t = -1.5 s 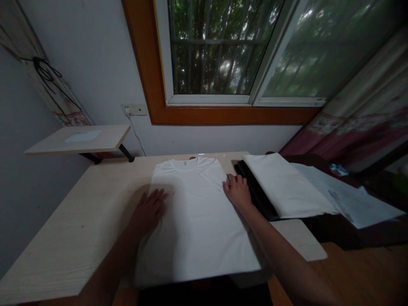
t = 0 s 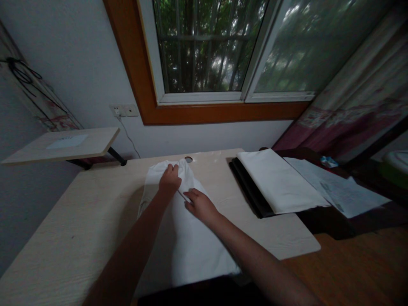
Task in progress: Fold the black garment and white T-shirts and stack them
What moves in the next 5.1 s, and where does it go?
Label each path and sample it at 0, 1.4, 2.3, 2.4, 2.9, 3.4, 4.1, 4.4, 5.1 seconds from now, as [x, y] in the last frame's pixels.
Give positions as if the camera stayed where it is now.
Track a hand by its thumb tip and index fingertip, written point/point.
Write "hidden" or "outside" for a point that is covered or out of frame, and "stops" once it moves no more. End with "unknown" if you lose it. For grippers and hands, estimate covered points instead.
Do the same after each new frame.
white T-shirt: [180, 221] [167, 222] [166, 223] [167, 222] [167, 222] stops
left hand: [177, 178]/[179, 171] [152, 162]/[152, 157] [152, 163]/[151, 159] [151, 164]/[150, 161] [149, 168]/[146, 161] [162, 183]/[165, 175] [164, 178]/[166, 170] stops
right hand: [187, 203]/[183, 194] [144, 197]/[144, 193] [147, 223]/[147, 218] [144, 227]/[142, 219] [158, 204]/[154, 204] [169, 197]/[167, 185] [174, 192]/[175, 178] [178, 184]/[180, 173] [181, 171]/[183, 162]

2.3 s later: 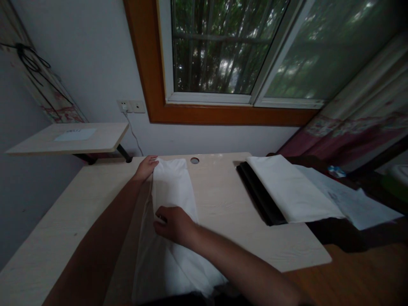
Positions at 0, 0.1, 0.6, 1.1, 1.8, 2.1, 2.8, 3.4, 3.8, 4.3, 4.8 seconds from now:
white T-shirt: [173, 225] [174, 224] [174, 224] [176, 222] [176, 222] [176, 222] [176, 222] [176, 222] [176, 224] [181, 219] [187, 213]
left hand: [160, 162]/[158, 158] [159, 163]/[157, 159] [156, 166]/[153, 160] [169, 183]/[172, 175] [171, 178]/[173, 169] [172, 177]/[174, 168] [172, 177]/[174, 168] [170, 174]/[173, 167] [159, 192]/[163, 193] [163, 187]/[167, 182] [168, 173]/[172, 171]
right hand: [156, 225]/[155, 219] [153, 229]/[150, 220] [167, 205]/[162, 205] [177, 198]/[175, 185] [182, 193]/[183, 179] [186, 185]/[188, 174] [188, 172]/[190, 163] [195, 201]/[190, 190] [198, 209]/[191, 201] [199, 197]/[194, 188] [200, 182]/[195, 174]

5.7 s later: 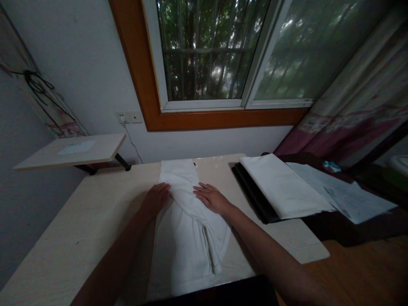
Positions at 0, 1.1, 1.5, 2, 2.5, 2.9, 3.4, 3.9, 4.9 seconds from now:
left hand: [168, 195]/[171, 188] [165, 209]/[170, 200] [164, 216]/[167, 206] [167, 229]/[174, 228] [168, 235]/[167, 232] [159, 248]/[159, 252] [148, 267]/[156, 267] [158, 268]/[163, 269] [163, 211]/[165, 200]
right hand: [199, 197]/[193, 193] [219, 204]/[217, 198] [213, 206]/[214, 207] [185, 246]/[182, 232] [195, 250]/[194, 239] [219, 248]/[213, 242] [224, 253]/[215, 253] [230, 255]/[224, 254] [204, 222]/[198, 217]

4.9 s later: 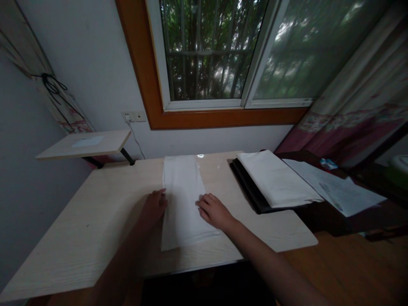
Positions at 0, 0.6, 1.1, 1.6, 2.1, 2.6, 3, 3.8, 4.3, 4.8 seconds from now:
left hand: [164, 200]/[166, 190] [168, 193]/[166, 181] [163, 194]/[163, 180] [176, 193]/[180, 185] [183, 198]/[183, 186] [183, 201]/[183, 189] [183, 203]/[182, 190] [183, 199]/[181, 188] [182, 180]/[180, 173] [168, 184]/[168, 176]
right hand: [201, 209]/[196, 205] [202, 214]/[196, 208] [201, 220]/[196, 213] [201, 224]/[193, 215] [198, 216]/[193, 203] [187, 186]/[188, 176] [195, 188]/[197, 177] [201, 194]/[197, 185] stops

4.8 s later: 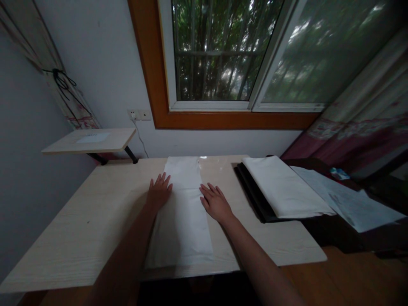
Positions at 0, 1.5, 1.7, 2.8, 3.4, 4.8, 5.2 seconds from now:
left hand: [171, 185]/[170, 176] [168, 195]/[168, 184] [168, 195]/[167, 184] [162, 194]/[163, 187] [160, 195]/[161, 186] [156, 207]/[165, 197] [158, 209]/[166, 206]
right hand: [203, 198]/[199, 189] [196, 190]/[196, 179] [201, 190]/[200, 180] [206, 190]/[202, 184] [206, 190]/[202, 184] [203, 197]/[197, 188] [203, 212]/[196, 206]

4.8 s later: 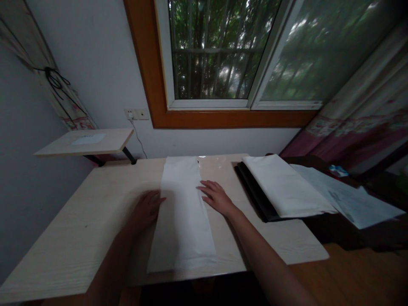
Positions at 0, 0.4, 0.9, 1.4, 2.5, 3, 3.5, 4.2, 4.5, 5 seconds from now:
white T-shirt: [182, 210] [182, 210] [184, 210] [186, 209] [186, 213] [186, 211] [185, 221] [185, 216] [184, 211] [182, 205]
left hand: [156, 209]/[165, 199] [158, 211]/[167, 208] [161, 217]/[167, 214] [161, 219]/[168, 221] [159, 227]/[175, 226] [166, 202]/[161, 194] [163, 207]/[159, 195] [166, 190]/[161, 180] [162, 180]/[157, 171] [163, 178]/[157, 171]
right hand: [204, 197]/[198, 188] [204, 213]/[197, 207] [206, 214]/[201, 214] [207, 204]/[206, 207] [203, 233]/[197, 231] [202, 195]/[202, 189] [202, 203]/[200, 189] [201, 187]/[198, 185] [204, 176]/[199, 173] [199, 175]/[196, 169]

